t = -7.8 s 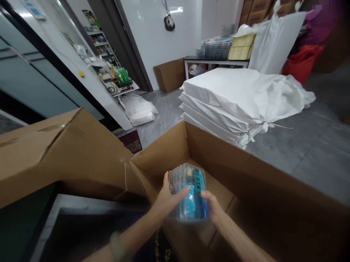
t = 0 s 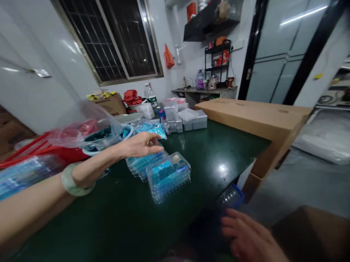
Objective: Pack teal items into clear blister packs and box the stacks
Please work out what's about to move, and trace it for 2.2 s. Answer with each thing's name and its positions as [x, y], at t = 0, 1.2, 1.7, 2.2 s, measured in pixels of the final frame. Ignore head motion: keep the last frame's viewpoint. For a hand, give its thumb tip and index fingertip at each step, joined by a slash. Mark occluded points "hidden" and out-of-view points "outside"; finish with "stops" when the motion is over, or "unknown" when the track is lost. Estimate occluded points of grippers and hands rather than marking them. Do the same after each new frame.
stack of clear blister packs with teal items: [168, 177] [162, 184] [167, 191] [177, 201]
left hand: [163, 145]/[164, 136] [151, 182]/[155, 186] [160, 175]/[162, 177] [176, 188]/[178, 187]
right hand: [227, 219]/[221, 210] [175, 166]/[177, 172] [195, 175]/[197, 173] unknown

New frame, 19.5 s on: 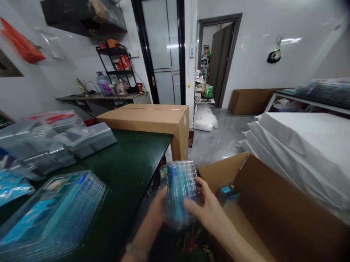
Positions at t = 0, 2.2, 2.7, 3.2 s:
stack of clear blister packs with teal items: [179, 193] [239, 207] hidden hidden

